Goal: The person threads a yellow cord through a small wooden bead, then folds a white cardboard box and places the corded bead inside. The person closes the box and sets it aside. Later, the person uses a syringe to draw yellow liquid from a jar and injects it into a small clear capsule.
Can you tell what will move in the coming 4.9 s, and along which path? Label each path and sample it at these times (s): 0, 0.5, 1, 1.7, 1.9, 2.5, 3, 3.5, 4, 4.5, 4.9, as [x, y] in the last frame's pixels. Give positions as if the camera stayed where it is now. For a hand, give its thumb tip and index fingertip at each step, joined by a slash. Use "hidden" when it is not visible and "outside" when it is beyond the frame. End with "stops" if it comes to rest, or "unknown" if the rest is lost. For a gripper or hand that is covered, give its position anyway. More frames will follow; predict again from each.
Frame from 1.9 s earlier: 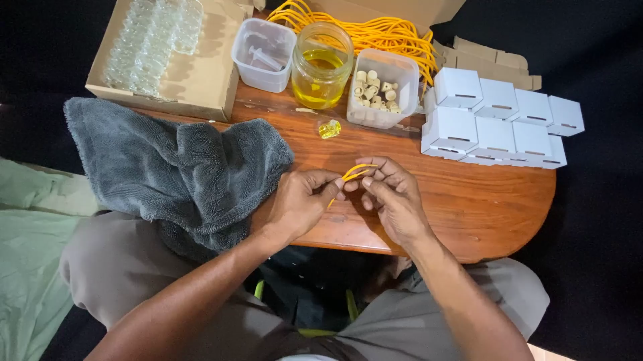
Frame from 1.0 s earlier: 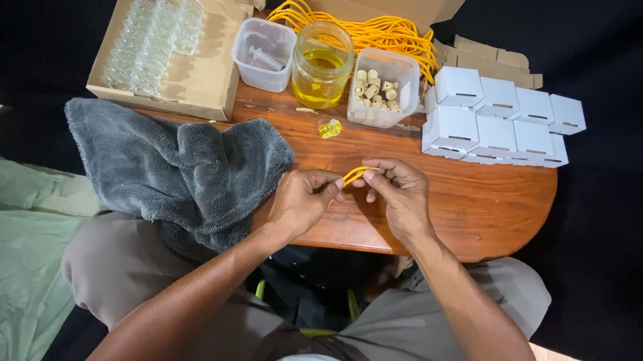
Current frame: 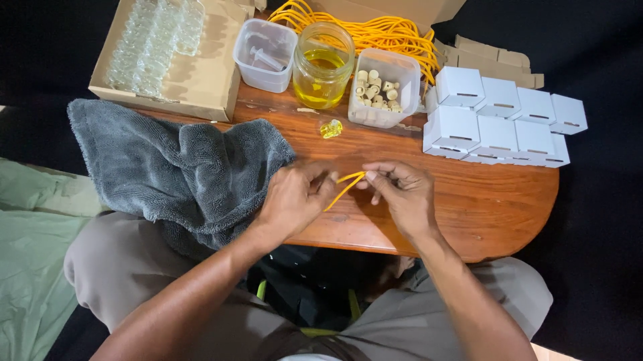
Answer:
yellow cord with wooden cap: [350, 180] [346, 191] [353, 185] [351, 180] [350, 178] [349, 173] [347, 169] [348, 167] [298, 164] [303, 171] [304, 175]
left hand: [333, 182]/[332, 181] [347, 194]/[349, 198] [341, 190]/[350, 186] [338, 188]/[346, 183] [339, 186]/[346, 183] [338, 181]/[345, 176] [334, 178]/[343, 178] [334, 175]/[342, 173] [315, 130]/[321, 129] [321, 138]/[327, 137] [323, 144]/[329, 145]
right hand: [368, 173]/[364, 165] [355, 184]/[349, 187] [402, 100]/[390, 93] [377, 86]/[370, 84] [376, 92]/[368, 88] [395, 84]/[377, 57] [372, 89]/[361, 82] [394, 97]/[389, 92] [395, 89]/[379, 86] [399, 68]/[389, 68] [381, 90]/[376, 89]

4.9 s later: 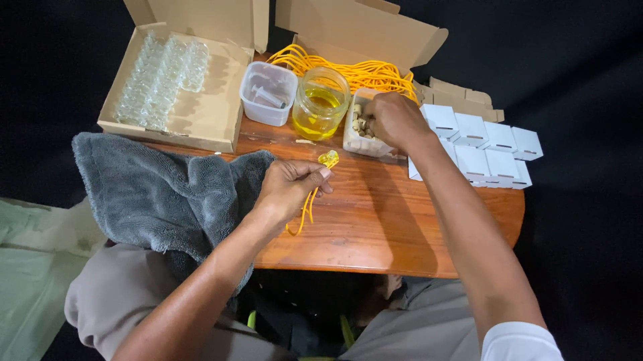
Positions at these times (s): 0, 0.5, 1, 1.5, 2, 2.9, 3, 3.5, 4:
yellow cord with wooden cap: [309, 201] [309, 202] [311, 205] [314, 207] [314, 208] [315, 209] [315, 209] [361, 214] [359, 208]
small wooden bead: hidden hidden hidden hidden hidden hidden hidden [385, 196] [369, 204]
left hand: [327, 172]/[332, 172] [327, 173]/[332, 172] [328, 175]/[335, 176] [327, 176]/[335, 177] [329, 177]/[336, 180] [329, 178]/[338, 183] [331, 179]/[338, 184] [354, 219]/[361, 211] [351, 218]/[359, 209]
right hand: [373, 123]/[367, 122] [379, 117]/[381, 118] [377, 106]/[372, 105] [376, 116]/[383, 122] [380, 114]/[388, 124] [387, 119]/[390, 125] [388, 116]/[391, 122] [383, 200]/[385, 181] [368, 209]/[368, 198]

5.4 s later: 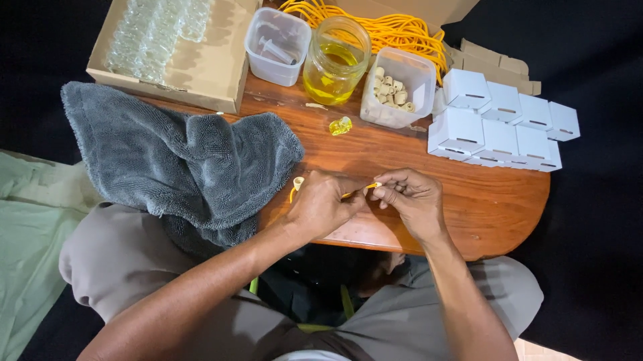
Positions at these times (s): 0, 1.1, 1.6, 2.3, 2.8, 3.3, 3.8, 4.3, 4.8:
yellow cord with wooden cap: [369, 187] [384, 190] [420, 194] [385, 168] [390, 184] [383, 188] [383, 188] [372, 191] [374, 193]
small wooden bead: [379, 185] [374, 192] hidden hidden [367, 192] [374, 187] [377, 188] [373, 193] [375, 194]
left hand: [364, 192]/[356, 201] [377, 194]/[381, 191] [369, 192]/[369, 197] [356, 182]/[360, 177] [371, 199]/[371, 189] [371, 200]/[372, 169] [369, 191]/[379, 170] [361, 197]/[371, 186] [371, 200]/[378, 189]
right hand: [376, 190]/[379, 178] [395, 183]/[394, 187] [523, 166]/[522, 172] [454, 205]/[472, 190] [419, 240]/[427, 223] [380, 188]/[378, 185] [382, 189]/[379, 186] [377, 187]/[378, 191] [383, 186]/[379, 190]

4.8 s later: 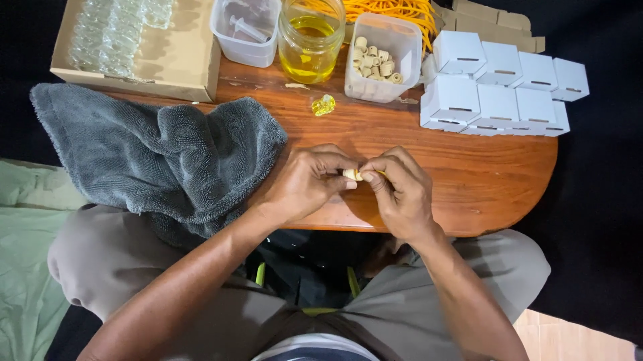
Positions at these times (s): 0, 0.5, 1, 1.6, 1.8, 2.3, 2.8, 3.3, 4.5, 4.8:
yellow cord with wooden cap: [358, 174] [360, 172] [368, 178] [389, 165] [390, 161] [387, 162] [379, 166] [385, 166] [376, 172] [378, 171]
small wooden bead: [360, 175] hidden hidden [378, 162] [381, 157] [384, 162] [382, 164] [380, 166] hidden hidden
small glass bottle of yellow liquid: [323, 105] [323, 105] [323, 105] [323, 107] [326, 111] [354, 167] [354, 171] stops
left hand: [356, 183]/[363, 170] [363, 177]/[364, 169] [352, 182]/[356, 142] [330, 120]/[321, 97] [328, 121]/[325, 108] [360, 175]/[363, 155] [360, 178]/[365, 162] stops
right hand: [366, 167]/[362, 171] [367, 164]/[363, 169] [350, 182]/[348, 165] [368, 168]/[368, 154] [372, 165]/[369, 148] [374, 166]/[369, 153] [372, 168]/[366, 161] [366, 184]/[367, 158] [369, 178]/[368, 171] [369, 177]/[368, 169]

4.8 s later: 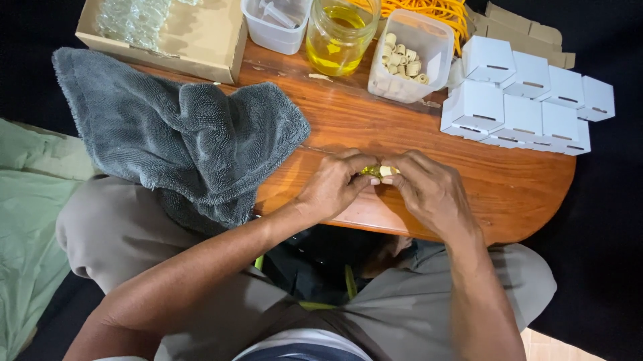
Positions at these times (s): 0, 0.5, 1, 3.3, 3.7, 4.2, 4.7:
yellow cord with wooden cap: [394, 170] [398, 175] [397, 153] [382, 91] [378, 89] [378, 97] [378, 97]
small wooden bead: hidden hidden [385, 152] [354, 75] stops
small glass bottle of yellow liquid: [371, 171] [369, 173] [364, 157] [338, 90] stops
left hand: [371, 178]/[382, 162] [371, 180]/[378, 164] [371, 163]/[370, 149] outside/[598, 348] [386, 172]/[392, 163] [354, 136]/[357, 133] [347, 135]/[352, 138]
right hand: [386, 176]/[385, 168] [380, 172]/[382, 165] [414, 154]/[406, 161] [392, 141]/[388, 119] [391, 150]/[390, 118] [390, 137]/[387, 113] [399, 149]/[390, 144]

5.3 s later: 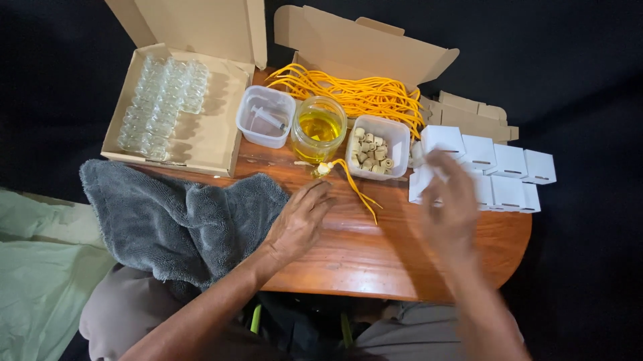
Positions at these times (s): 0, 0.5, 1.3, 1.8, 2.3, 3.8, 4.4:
flat cardboard box blank: [469, 118] [460, 114] [464, 116] [464, 117] [476, 110] [356, 250] [367, 259]
left hand: [321, 207]/[334, 202] [316, 203]/[327, 196] [315, 204]/[326, 196] [315, 203]/[324, 195] [315, 203]/[325, 195] [319, 218]/[310, 218] [337, 265]/[341, 225]
right hand: [437, 179]/[421, 168] [464, 116]/[490, 110] [475, 120]/[492, 104] [497, 111]/[493, 106] [527, 100]/[521, 97] [371, 238]/[384, 245] [328, 281]/[334, 236]

